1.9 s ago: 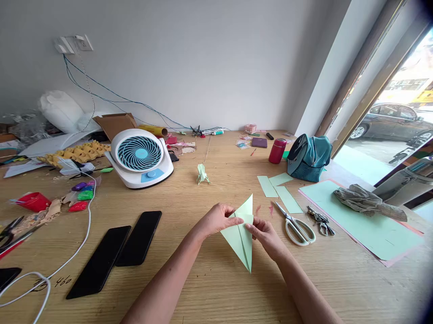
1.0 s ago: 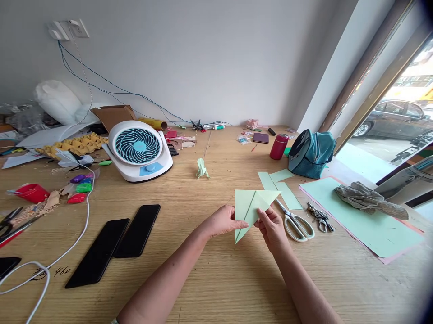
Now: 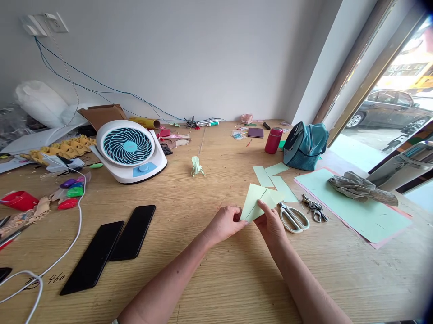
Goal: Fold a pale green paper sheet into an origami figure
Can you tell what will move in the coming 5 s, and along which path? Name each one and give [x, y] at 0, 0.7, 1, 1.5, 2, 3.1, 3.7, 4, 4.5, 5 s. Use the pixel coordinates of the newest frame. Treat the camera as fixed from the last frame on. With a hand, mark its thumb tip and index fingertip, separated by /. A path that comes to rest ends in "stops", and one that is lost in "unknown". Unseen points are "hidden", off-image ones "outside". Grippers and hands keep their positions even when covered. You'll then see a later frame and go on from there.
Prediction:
pale green folded paper triangle: [258, 201] [259, 192] [260, 193] [257, 207] [246, 204] [229, 207] [228, 196] [239, 199] [244, 203] [248, 198]
left hand: [247, 223]/[242, 226] [247, 215]/[241, 221] [247, 218]/[241, 223] [251, 230]/[246, 230] [252, 214]/[249, 208] [227, 191]/[222, 195] [221, 189]/[217, 189] [229, 195]/[225, 195] [235, 197]/[218, 176] [233, 199]/[234, 201]
right hand: [259, 200]/[259, 199] [251, 206]/[253, 208] [257, 201]/[260, 209] [271, 194]/[271, 193] [256, 202]/[252, 212] [233, 222]/[237, 230] [251, 205]/[251, 205] [246, 209]/[246, 212] [248, 212]/[242, 212] [253, 205]/[251, 206]

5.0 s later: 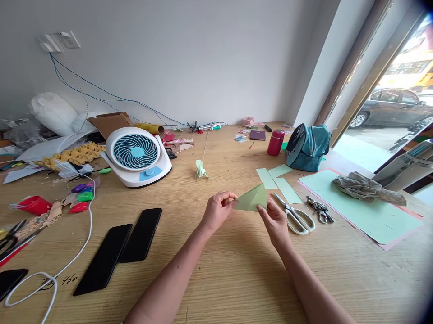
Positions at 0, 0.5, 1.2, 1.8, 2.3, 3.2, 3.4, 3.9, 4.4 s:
pale green folded paper triangle: [252, 200] [246, 208] [247, 209] [249, 208] [249, 211] [248, 211] [245, 213] [246, 214] [242, 215]
right hand: [258, 206]/[256, 207] [262, 203]/[257, 195] [254, 209]/[250, 209] [254, 208]/[251, 209] [252, 209]/[251, 212] [250, 211]/[248, 211] [250, 211]/[248, 214] [252, 210]/[249, 215] [252, 211]/[242, 207]

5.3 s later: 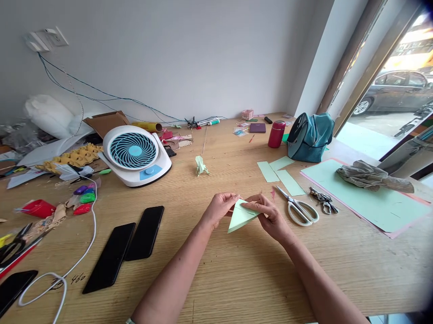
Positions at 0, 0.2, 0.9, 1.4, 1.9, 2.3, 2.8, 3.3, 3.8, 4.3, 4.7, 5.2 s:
pale green folded paper triangle: [242, 215] [243, 214] [241, 197] [244, 188] [253, 201] [254, 201] [251, 205] [250, 204] [250, 206] [247, 211] stops
left hand: [243, 194]/[245, 201] [243, 197]/[243, 199] [233, 188]/[229, 190] [241, 192]/[239, 194] [246, 200]/[244, 203] [247, 200]/[244, 202] [243, 200]/[241, 202] [243, 200]/[242, 202] [245, 201]/[243, 202] [246, 198]/[244, 200] [244, 198]/[242, 198] [246, 196]/[246, 203]
right hand: [256, 209]/[242, 205] [254, 208]/[247, 195] [240, 213]/[238, 212] [241, 212]/[240, 214] [251, 204]/[251, 204] [251, 203]/[250, 203] [255, 201]/[254, 200] [253, 202]/[255, 205] [253, 203]/[257, 205] [256, 203]/[256, 205] [257, 204]/[254, 206] [256, 207]/[252, 210]

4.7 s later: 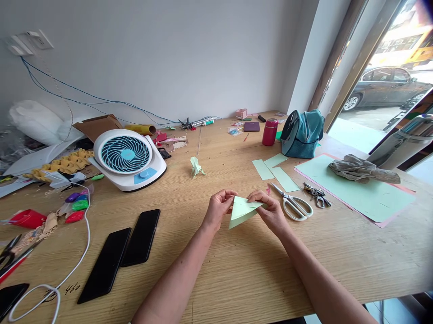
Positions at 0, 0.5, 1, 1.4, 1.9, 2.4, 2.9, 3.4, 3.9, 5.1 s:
pale green folded paper triangle: [242, 211] [243, 212] [237, 197] [233, 193] [234, 194] [239, 193] [238, 187] [237, 186] [238, 188] [241, 192]
left hand: [239, 197]/[237, 197] [240, 195]/[241, 202] [233, 191]/[229, 190] [228, 189]/[223, 187] [229, 190]/[223, 188] [235, 191]/[232, 190] [239, 197]/[233, 205] [239, 197]/[233, 205] [240, 198]/[235, 205] [238, 195]/[233, 200]
right hand: [252, 202]/[248, 204] [252, 205]/[248, 209] [246, 202]/[241, 199] [236, 210]/[229, 224] [232, 213]/[228, 225] [236, 210]/[231, 220] [245, 202]/[234, 214] [242, 203]/[236, 213] [241, 205]/[237, 215] [237, 211]/[243, 218]

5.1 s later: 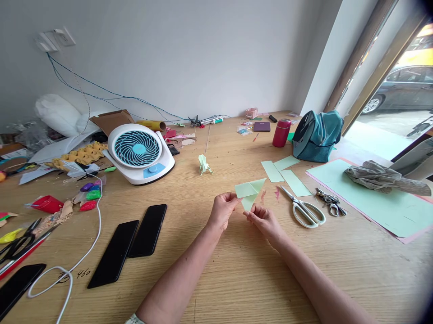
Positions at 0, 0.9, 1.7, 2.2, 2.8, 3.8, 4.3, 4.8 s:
pale green folded paper triangle: [250, 193] [266, 202] [278, 209] [278, 211] [280, 211] [262, 204] [253, 203] [244, 193]
left hand: [247, 196]/[241, 201] [252, 204]/[253, 211] [258, 210]/[261, 217] [263, 213]/[266, 218] [261, 216]/[267, 220] [245, 201]/[246, 206] [253, 211]/[250, 210] [249, 199]/[243, 202]
right hand: [245, 212]/[251, 220] [251, 213]/[249, 216] [257, 220]/[251, 216] unknown

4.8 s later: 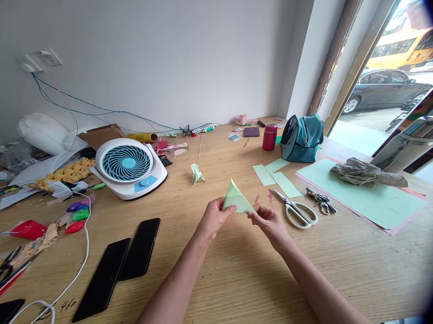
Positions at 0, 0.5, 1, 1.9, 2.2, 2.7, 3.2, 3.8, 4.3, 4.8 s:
pale green folded paper triangle: [237, 200] [237, 201] [250, 230] [251, 254] stops
left hand: [241, 206]/[236, 209] [243, 211]/[235, 215] [253, 239]/[244, 240] [246, 282]/[245, 252] [254, 318]/[254, 264] [255, 318]/[255, 257] [259, 308]/[260, 252] [259, 307]/[262, 250] [261, 306]/[262, 250] [266, 303]/[261, 246]
right hand: [247, 212]/[252, 220] [247, 212]/[252, 221] [275, 256]/[263, 245] [270, 306]/[257, 284] [271, 307]/[257, 285] [271, 308]/[257, 285] [273, 310]/[257, 285] [274, 309]/[257, 284] [274, 310]/[257, 284] [275, 311]/[257, 288]

